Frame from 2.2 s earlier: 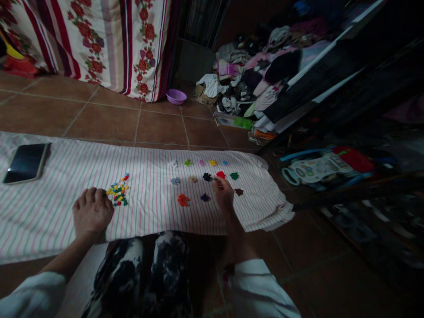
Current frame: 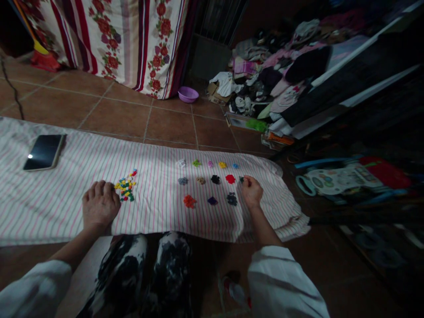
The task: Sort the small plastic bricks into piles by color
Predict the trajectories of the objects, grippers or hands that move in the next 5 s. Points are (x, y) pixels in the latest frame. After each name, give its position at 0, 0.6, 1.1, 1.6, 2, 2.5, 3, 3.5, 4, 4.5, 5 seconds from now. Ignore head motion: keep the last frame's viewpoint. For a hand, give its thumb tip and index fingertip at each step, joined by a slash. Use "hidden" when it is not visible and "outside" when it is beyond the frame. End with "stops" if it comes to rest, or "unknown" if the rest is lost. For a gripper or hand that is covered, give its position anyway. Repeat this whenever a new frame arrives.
small green brick: hidden hidden hidden hidden hidden hidden hidden (135, 187) (140, 184) (141, 183) (162, 180)
right hand: (245, 181)/(242, 178) (180, 187)/(172, 184) (138, 192)/(129, 186) (136, 192)/(123, 186) (135, 191)/(126, 186) (137, 189)/(130, 182) (137, 189)/(130, 184) (137, 188)/(134, 186) (141, 186)/(138, 185) (142, 185)/(139, 185) (164, 182)/(158, 179)

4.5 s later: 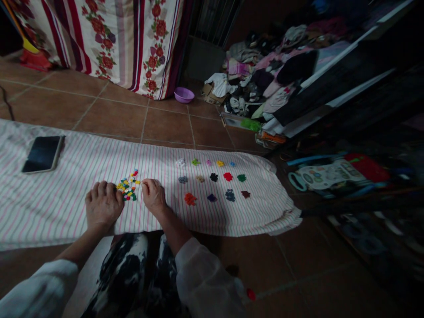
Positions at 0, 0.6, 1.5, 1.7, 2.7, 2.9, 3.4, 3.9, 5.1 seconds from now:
small green brick: (142, 183) (164, 179) (248, 182) (250, 182) (245, 179) (244, 179) hidden hidden hidden
right hand: (144, 185)/(141, 184) (166, 181)/(160, 179) (251, 183)/(248, 180) (251, 183)/(248, 180) (247, 179)/(244, 177) (247, 179)/(243, 177) (243, 178)/(239, 175) (190, 182)/(183, 179) (139, 190)/(137, 187)

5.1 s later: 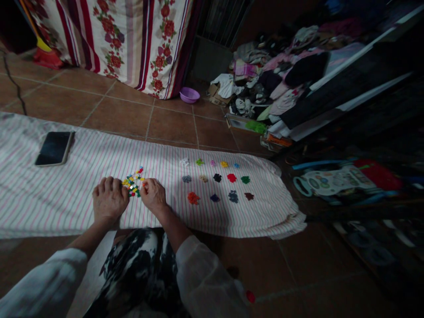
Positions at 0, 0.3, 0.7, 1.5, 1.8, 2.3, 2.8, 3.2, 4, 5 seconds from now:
small orange brick: (143, 184) (144, 186) (149, 189) (193, 194) (190, 194) hidden hidden hidden hidden hidden
right hand: (143, 187)/(141, 184) (146, 189)/(142, 186) (150, 194)/(146, 190) (197, 197)/(192, 192) (188, 197)/(186, 192) (182, 199)/(179, 199) (181, 198)/(178, 200) (181, 198)/(179, 199) (212, 197)/(208, 194) (208, 201)/(203, 197)

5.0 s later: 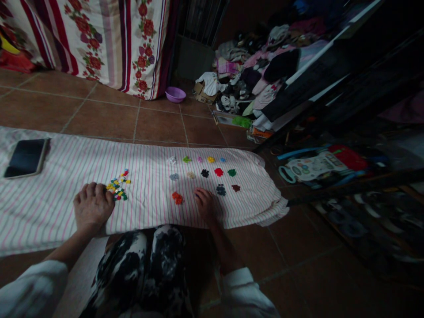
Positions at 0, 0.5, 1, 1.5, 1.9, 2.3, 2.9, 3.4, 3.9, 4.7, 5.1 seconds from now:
small green brick: hidden hidden (126, 197) (126, 197) (126, 196) (128, 194) (141, 189) (184, 184) (214, 183) (234, 178) (237, 175)
right hand: (197, 196)/(192, 193) (200, 193)/(195, 190) (155, 196)/(148, 192) (122, 201)/(123, 196) (124, 199)/(125, 196) (127, 196)/(127, 196) (141, 190)/(138, 191) (184, 184)/(183, 182) (214, 185)/(211, 183) (236, 180)/(235, 178) (239, 176)/(236, 174)

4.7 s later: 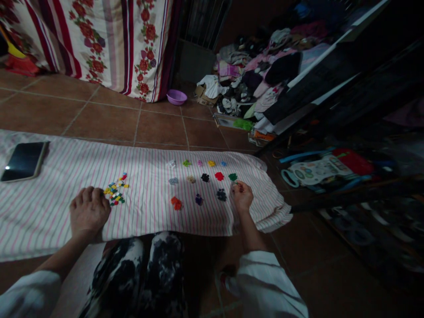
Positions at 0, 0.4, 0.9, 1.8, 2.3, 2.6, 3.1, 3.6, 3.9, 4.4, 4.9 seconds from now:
right hand: (237, 185)/(236, 183) (240, 181)/(237, 179) (237, 178)/(234, 177) (238, 178)/(234, 176) (229, 180)/(224, 177) (216, 182)/(211, 179) (194, 186)/(187, 182) (152, 197)/(144, 196) (135, 194)/(130, 189) (123, 187)/(125, 182) (125, 187)/(124, 184)

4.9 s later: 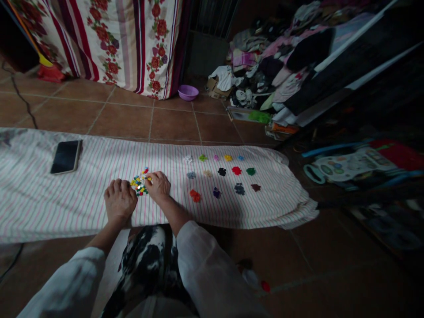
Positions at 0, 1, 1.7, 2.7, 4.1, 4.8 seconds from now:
small green brick: (148, 178) (153, 180) (181, 172) (249, 174) (254, 173) hidden
right hand: (147, 180)/(146, 178) (155, 179)/(154, 185) (181, 172)/(178, 173) (250, 176)/(248, 174) (257, 174)/(253, 172) (238, 173)/(233, 172)

